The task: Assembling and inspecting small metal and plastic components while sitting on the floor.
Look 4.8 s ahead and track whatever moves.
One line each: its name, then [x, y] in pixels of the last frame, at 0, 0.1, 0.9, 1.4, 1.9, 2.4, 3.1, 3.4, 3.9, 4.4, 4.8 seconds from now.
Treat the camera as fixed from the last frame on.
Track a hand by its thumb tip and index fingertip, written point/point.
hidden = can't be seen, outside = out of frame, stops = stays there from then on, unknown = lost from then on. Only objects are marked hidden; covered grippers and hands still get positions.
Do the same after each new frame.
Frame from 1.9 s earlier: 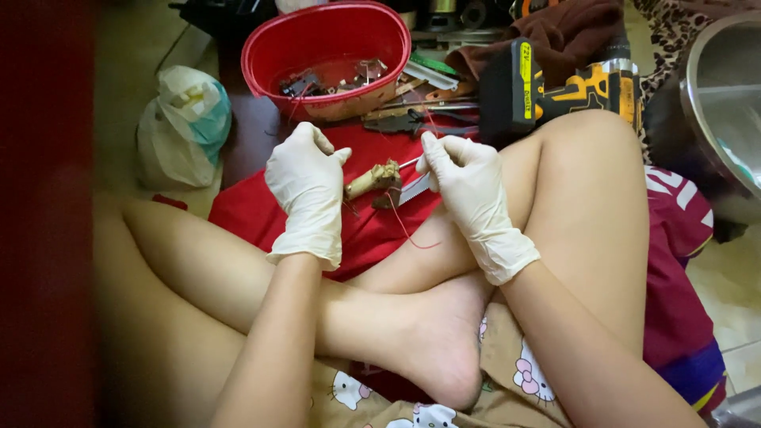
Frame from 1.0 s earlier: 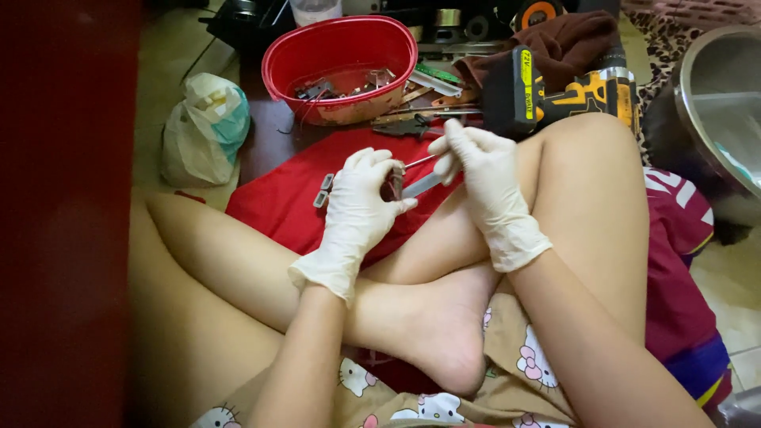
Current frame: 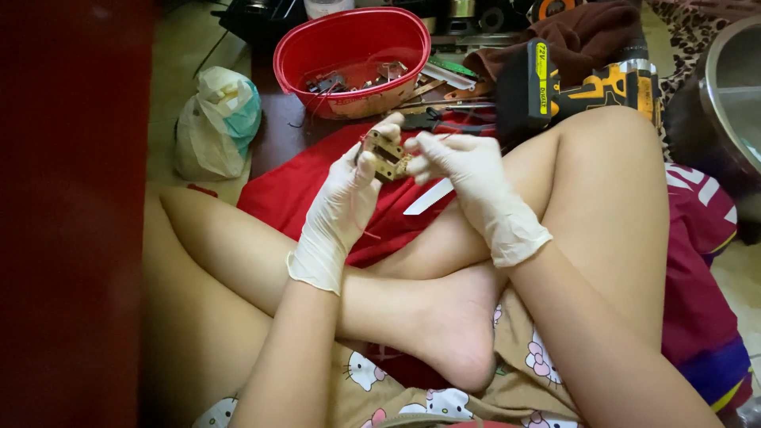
thin red wire: [416, 143] [437, 128] [495, 115] [440, 142] [419, 156] [483, 121] stops
square metal core frame: [385, 156] [383, 150] [366, 146] [329, 141] [314, 143] [348, 149] [409, 154] [412, 162] [416, 159] [423, 159] [446, 143]
left hand: [367, 144]/[391, 124] [372, 142]/[394, 120] [353, 134]/[380, 126] [301, 128]/[342, 106] [281, 134]/[305, 108] [307, 133]/[352, 119] [402, 151]/[408, 123] [409, 160]/[411, 130] [416, 160]/[413, 132] [424, 167]/[418, 134] [456, 184]/[439, 116]
right hand: [419, 137]/[414, 144] [442, 123]/[428, 127] [485, 104]/[458, 121] [411, 146]/[410, 175] [410, 150]/[412, 181] [476, 115]/[485, 108] [399, 194]/[403, 172] [405, 203]/[404, 184] [405, 192]/[412, 172] [408, 191]/[412, 184] [474, 128]/[439, 135]

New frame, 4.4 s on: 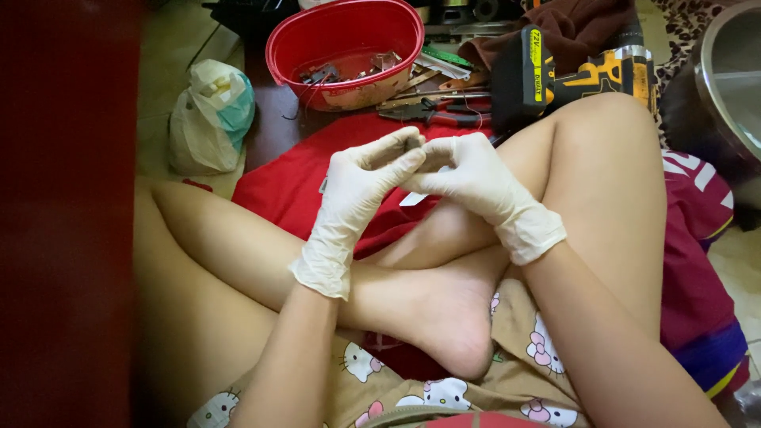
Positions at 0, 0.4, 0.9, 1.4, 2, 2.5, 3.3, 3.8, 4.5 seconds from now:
square metal core frame: [415, 151] [437, 134] [448, 131] [409, 155] [399, 158] [402, 171] [395, 168] [391, 166] [382, 157]
left hand: [417, 159]/[410, 127] [449, 175]/[430, 108] [445, 141]/[438, 108] [372, 155]/[421, 116] [400, 144]/[405, 134] [407, 149]/[395, 134] [384, 143]/[384, 135] [389, 146]/[387, 135] [361, 134]/[385, 127]
right hand: [402, 185]/[405, 177] [466, 119]/[431, 127] [481, 112]/[439, 117] [452, 153]/[420, 130] [419, 115]/[400, 163] [395, 132]/[386, 170] [381, 144]/[383, 173] [386, 141]/[390, 173] [383, 133]/[378, 169]

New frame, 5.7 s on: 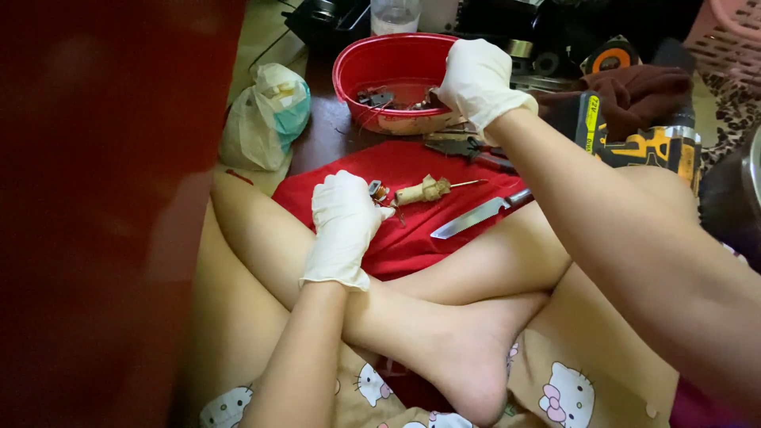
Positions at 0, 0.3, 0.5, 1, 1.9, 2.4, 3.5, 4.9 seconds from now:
copper coil on gray bobbin: [378, 190] [368, 177] [421, 147] [457, 157] [453, 162] [486, 160] [466, 170] [485, 162]
copper coil on gray bobbin: [364, 192] [362, 191] [407, 168] [440, 180] [435, 181] [457, 167] [439, 176] [460, 179]
left hand: [368, 199]/[356, 192] [367, 201]/[357, 191] [418, 192]/[406, 159] [458, 196]/[439, 163] [453, 204]/[438, 163] [482, 192]/[474, 164] [442, 193]/[424, 193] [462, 216]/[469, 184]
right hand: [431, 66]/[439, 54] [431, 91]/[434, 79] [443, 141]/[432, 164] [481, 178]/[459, 203] [464, 190]/[454, 208] [467, 191]/[471, 182] [471, 199]/[460, 224] [481, 192]/[462, 199]

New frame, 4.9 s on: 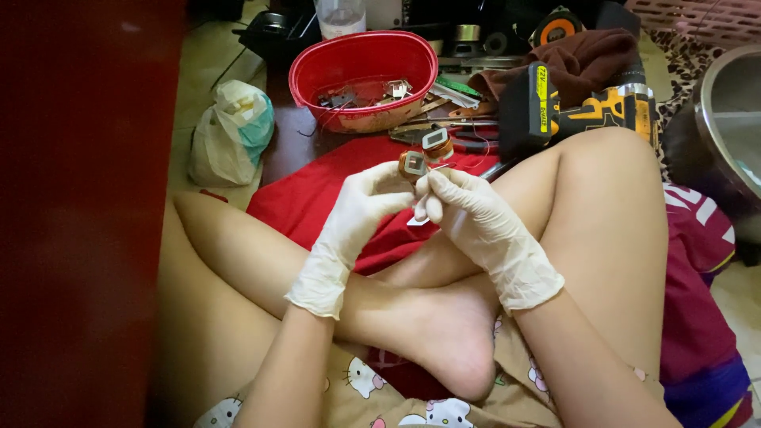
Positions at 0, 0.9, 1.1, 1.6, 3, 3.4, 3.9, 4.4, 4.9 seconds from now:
copper coil on gray bobbin: [436, 145] [409, 172] [409, 172] [404, 171] [403, 187] [402, 186] [425, 171] [432, 184] [419, 206]
copper coil on gray bobbin: [413, 164] [384, 185] [385, 182] hidden hidden hidden hidden hidden [378, 214]
left hand: [421, 200]/[424, 169] [387, 154]/[386, 196] [391, 160]/[381, 196] [386, 160]/[379, 192] [401, 158]/[388, 169] [400, 152]/[387, 163] [400, 147]/[378, 172] [406, 148]/[403, 193] [404, 186]/[391, 220]
right hand: [435, 174]/[420, 184] [428, 188]/[429, 185] [443, 176]/[449, 170] [444, 174]/[450, 172] [399, 213]/[380, 212] [402, 214]/[379, 214] [405, 200]/[400, 193] [415, 192]/[416, 180] [444, 168]/[440, 166]

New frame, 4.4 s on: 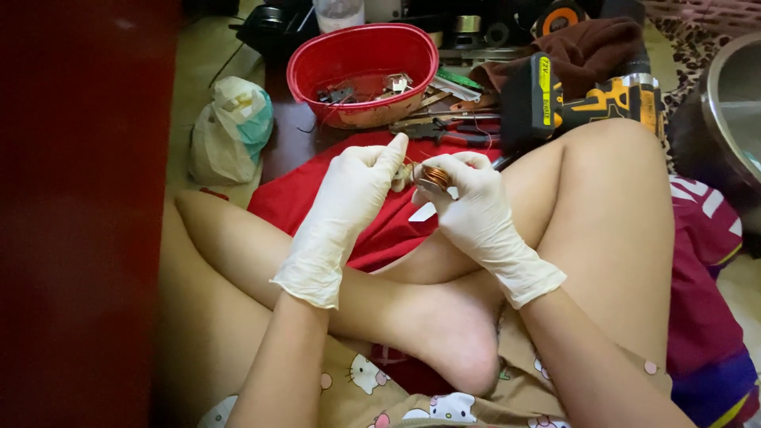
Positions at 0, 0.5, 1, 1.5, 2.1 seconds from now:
copper coil on gray bobbin: [433, 180] [420, 201] [419, 192] [416, 166] [403, 136]
left hand: [406, 144]/[404, 189] [405, 182]/[392, 216] [408, 164]/[414, 157] [432, 182]/[409, 165] [381, 128]/[409, 147]
right hand: [416, 188]/[417, 176] [445, 164]/[441, 162] [433, 152]/[434, 148] [449, 132]/[440, 132] [438, 150]/[432, 133]

